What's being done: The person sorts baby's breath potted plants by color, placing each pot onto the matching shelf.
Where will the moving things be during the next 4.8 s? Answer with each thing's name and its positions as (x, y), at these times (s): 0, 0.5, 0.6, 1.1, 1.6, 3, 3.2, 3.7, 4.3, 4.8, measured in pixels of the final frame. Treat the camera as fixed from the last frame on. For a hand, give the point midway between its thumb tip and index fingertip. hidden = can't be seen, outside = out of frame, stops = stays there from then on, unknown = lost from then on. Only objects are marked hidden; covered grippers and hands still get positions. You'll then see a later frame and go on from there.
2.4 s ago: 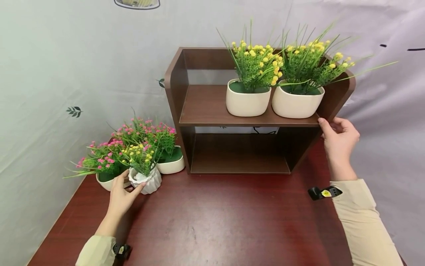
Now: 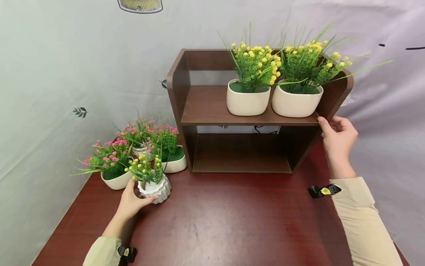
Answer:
yellow flowers in white ribbed pot: (152, 182) (155, 185) (155, 185) (160, 183) (166, 178) (188, 130) (192, 121) (199, 107) (204, 98) (206, 93)
left hand: (144, 187) (146, 192) (146, 192) (151, 188) (157, 185) (180, 139) (185, 129) (193, 113) (199, 105) (200, 99)

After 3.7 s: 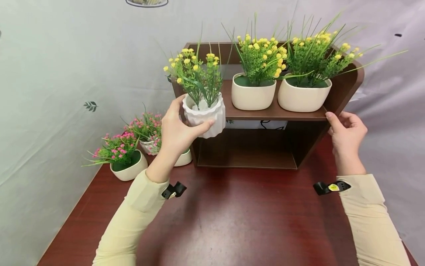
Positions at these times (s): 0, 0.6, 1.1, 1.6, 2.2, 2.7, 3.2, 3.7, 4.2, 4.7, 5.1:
yellow flowers in white ribbed pot: (203, 102) (208, 93) (211, 88) (211, 83) (211, 78) stops
left hand: (197, 107) (203, 99) (204, 94) (204, 89) (203, 83) (203, 82) (204, 95) (194, 116) (175, 133) (158, 144) (149, 148)

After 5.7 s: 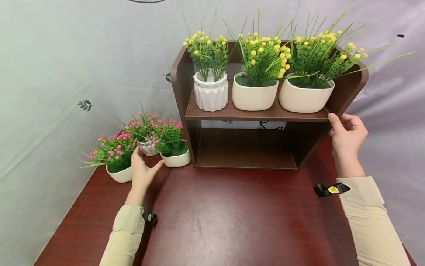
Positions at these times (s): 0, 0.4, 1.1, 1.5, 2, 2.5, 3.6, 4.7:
pink flowers in cream oval pot: (173, 145) (173, 145) (173, 144) (173, 144) (173, 145) (172, 148) (173, 164) (193, 173)
left hand: (146, 154) (149, 154) (157, 155) (164, 155) (166, 161) (162, 158) (162, 172) (180, 182)

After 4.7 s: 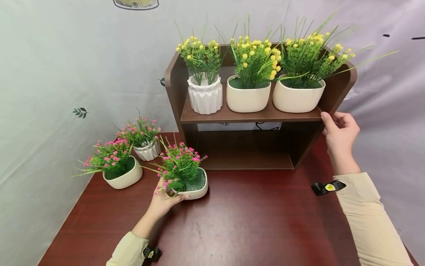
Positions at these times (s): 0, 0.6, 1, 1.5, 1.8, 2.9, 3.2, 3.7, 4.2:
pink flowers in cream oval pot: (186, 175) (201, 173) (213, 170) (226, 165) (232, 160) (241, 155) (243, 155) (247, 155) (253, 154)
left hand: (177, 186) (192, 184) (204, 181) (217, 176) (223, 171) (231, 165) (231, 164) (235, 163) (241, 162)

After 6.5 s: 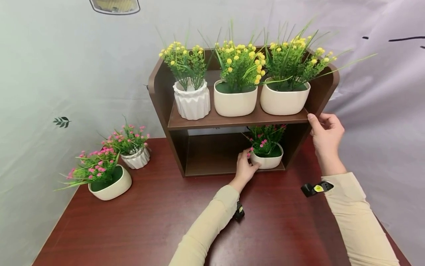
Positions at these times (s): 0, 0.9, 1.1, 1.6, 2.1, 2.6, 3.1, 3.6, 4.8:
left hand: (254, 157) (242, 166) (238, 170) (225, 175) (204, 184) (169, 176) (142, 164) (128, 154) (122, 147)

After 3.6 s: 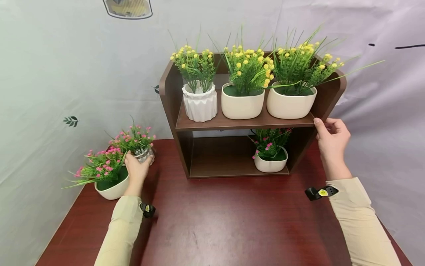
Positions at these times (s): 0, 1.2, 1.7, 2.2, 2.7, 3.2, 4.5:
pink flowers in white ribbed pot: (139, 148) (138, 147) (139, 147) (142, 149) (146, 151) (150, 154) (160, 161)
left hand: (135, 154) (129, 147) (128, 147) (131, 149) (138, 154) (140, 157) (153, 163)

